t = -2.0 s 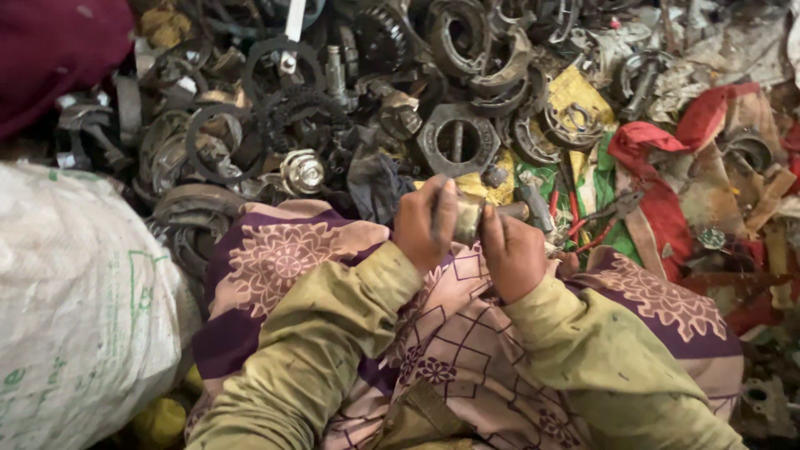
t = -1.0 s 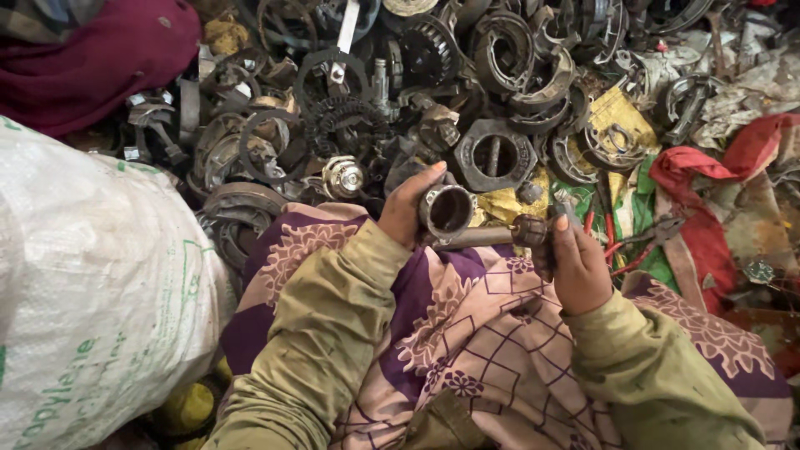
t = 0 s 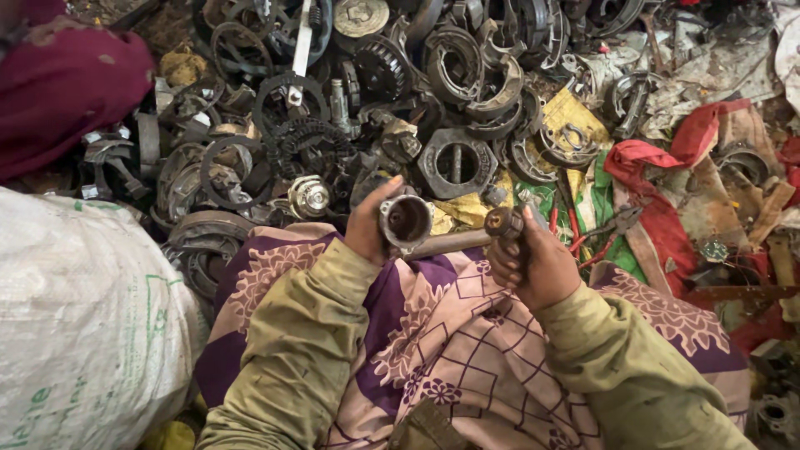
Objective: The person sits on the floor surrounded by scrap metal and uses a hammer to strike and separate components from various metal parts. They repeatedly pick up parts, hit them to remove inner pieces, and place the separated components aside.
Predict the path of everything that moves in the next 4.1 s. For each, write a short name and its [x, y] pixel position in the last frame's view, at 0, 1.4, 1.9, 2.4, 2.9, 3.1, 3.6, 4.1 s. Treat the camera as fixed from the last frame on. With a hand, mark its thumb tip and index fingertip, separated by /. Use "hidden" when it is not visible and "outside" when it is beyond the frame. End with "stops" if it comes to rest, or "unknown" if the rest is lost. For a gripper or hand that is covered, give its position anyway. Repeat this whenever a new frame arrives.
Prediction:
cup-shaped metal motor housing: [405, 220] [393, 214] [414, 229] [418, 232] [391, 204] [388, 199] [423, 209] [446, 229]
small dark motor armature: [505, 228] [521, 215] [519, 217] [514, 220] [485, 237] [481, 239] [508, 263] [469, 292]
left hand: [389, 181]/[404, 192] [385, 174]/[406, 206] [395, 201]/[408, 193] [408, 202]/[420, 213] [375, 177]/[405, 202] [368, 179]/[405, 190] [403, 186]/[422, 185] [442, 230]/[459, 197]
right hand: [530, 208]/[517, 251] [543, 201]/[532, 244] [541, 202]/[530, 244] [540, 203]/[527, 246] [493, 235]/[498, 237] [486, 237]/[499, 235] [498, 249]/[491, 211] [454, 306]/[449, 239]

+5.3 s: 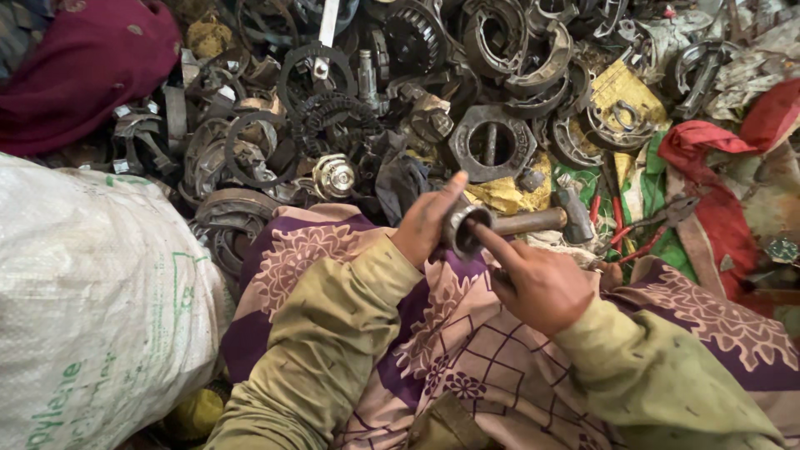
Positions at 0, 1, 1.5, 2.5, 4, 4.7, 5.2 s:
cup-shaped metal motor housing: [464, 228] [521, 227] [509, 219] [424, 171] [428, 172] [411, 166] [387, 157]
small dark motor armature: [504, 280] [542, 263] [538, 261] [535, 229] [603, 226] hidden hidden
left hand: [456, 175]/[469, 223] [522, 261]/[514, 195] [517, 250]/[500, 193] [395, 153]/[448, 178] [400, 153]/[450, 182] [389, 146]/[438, 182] [354, 143]/[408, 166]
right hand: [494, 279]/[480, 225] [548, 218]/[521, 222] [562, 206]/[523, 222] [636, 187]/[522, 178] [632, 185]/[588, 251] outside [607, 146]/[595, 161]

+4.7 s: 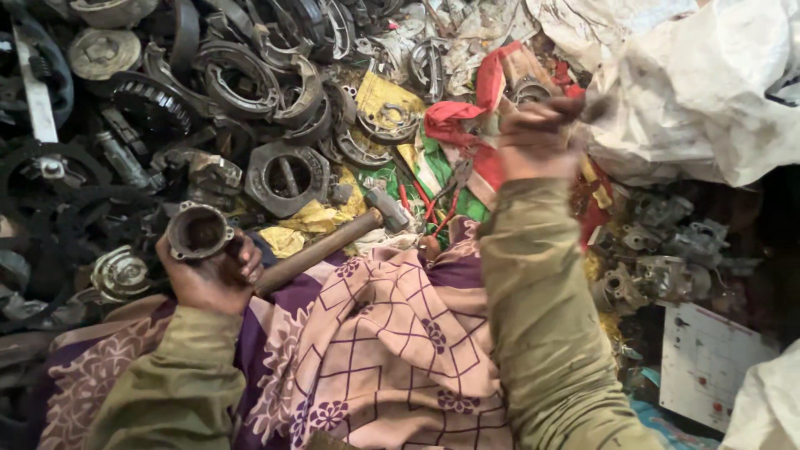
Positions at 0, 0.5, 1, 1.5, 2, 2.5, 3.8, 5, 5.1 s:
cup-shaped metal motor housing: [200, 235] [163, 238] [48, 249] [106, 247] [160, 210] [215, 240] [259, 240] [232, 242] [186, 241]
round silver motor end cap: [121, 274] [121, 274] [121, 274] [177, 235] [239, 191] [356, 177] [337, 208] [320, 228] [331, 214]
left hand: [165, 226]/[237, 237] [115, 240]/[192, 237] [7, 280]/[81, 236] [95, 268]/[80, 243] [123, 227]/[137, 208] [219, 235]/[204, 215] [287, 259]/[242, 221] [212, 239]/[232, 218] [130, 240]/[196, 216]
right hand: [592, 108]/[579, 99] [372, 149]/[375, 163] [294, 224]/[294, 206] [53, 347]/outside [186, 259]/[178, 245] [356, 183]/[346, 182] [333, 218]/[333, 216] [325, 218]/[319, 220] [335, 207]/[329, 207]

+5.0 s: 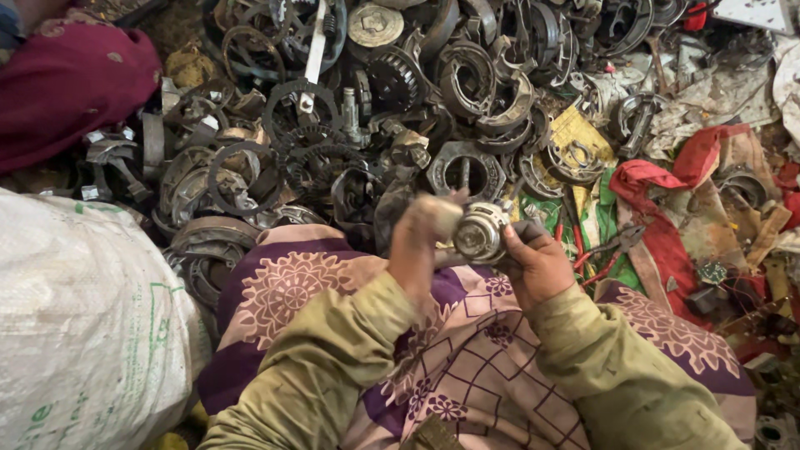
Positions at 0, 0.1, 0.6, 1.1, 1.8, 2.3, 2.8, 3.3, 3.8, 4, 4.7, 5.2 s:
cup-shaped metal motor housing: [438, 216] [398, 199] [452, 228] [470, 236] [471, 244] [460, 239] [428, 209] outside hidden hidden hidden hidden
round silver motor end cap: [481, 233] [496, 225] [550, 202] [509, 215] [542, 209] [497, 231] [519, 216] [536, 204] [555, 198] [577, 196] [539, 226] [745, 222]
left hand: [432, 209]/[440, 196] [366, 181]/[411, 182] [477, 254]/[455, 207] [481, 264]/[467, 223] [477, 273]/[470, 217] [481, 260]/[457, 213] [406, 197]/[426, 197] outside [327, 165]/[329, 163] [361, 231]/[367, 231] [348, 213]/[351, 212] [355, 211]/[359, 216]
right hand: [512, 229]/[504, 228] [525, 224]/[518, 221] [573, 217]/[581, 215] [528, 229]/[531, 224] [582, 201]/[576, 203] [508, 236]/[511, 232] [544, 209]/[536, 212] [560, 198]/[555, 199] [570, 192]/[563, 190] [568, 186]/[566, 192] [520, 210]/[534, 208] [732, 191]/[748, 202]

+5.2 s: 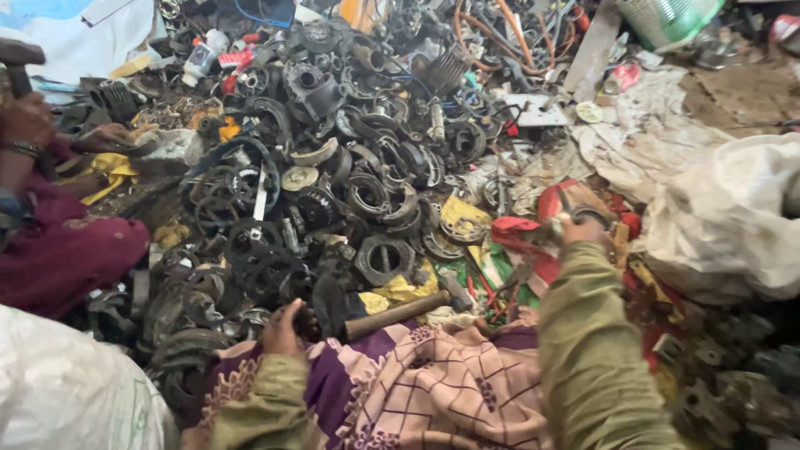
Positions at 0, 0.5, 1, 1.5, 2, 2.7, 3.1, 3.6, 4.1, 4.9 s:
round silver motor end cap: [559, 228] [516, 263] stops
left hand: [294, 302]/[298, 305] [302, 301]/[313, 301] [303, 297]/[312, 301] [303, 297]/[313, 302] [306, 296]/[314, 302] [307, 297]/[315, 302] [305, 297]/[313, 301] [303, 297]/[310, 303] [315, 294]/[318, 301] [314, 295]/[318, 300]
right hand: [556, 214]/[574, 218] [506, 233]/[519, 229] [509, 233]/[520, 228] [571, 183]/[541, 188] [582, 183]/[552, 192] [579, 188]/[557, 193] [577, 187]/[553, 192] [558, 187]/[536, 190] [435, 246]/[455, 219] [427, 263]/[455, 236]

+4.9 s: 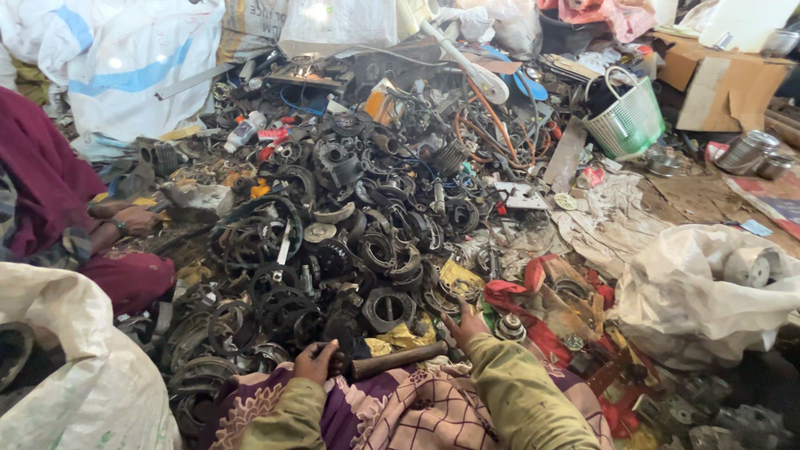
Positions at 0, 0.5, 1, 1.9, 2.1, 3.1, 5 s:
left hand: [336, 336]/[339, 343] [337, 335]/[339, 342] [351, 324]/[345, 331] [356, 326]/[354, 333] stops
right hand: [438, 314]/[462, 292] [434, 311]/[454, 287] [436, 306]/[449, 290] [437, 304]/[457, 278] [441, 304]/[459, 280] [439, 307]/[455, 285] [423, 302]/[439, 282]

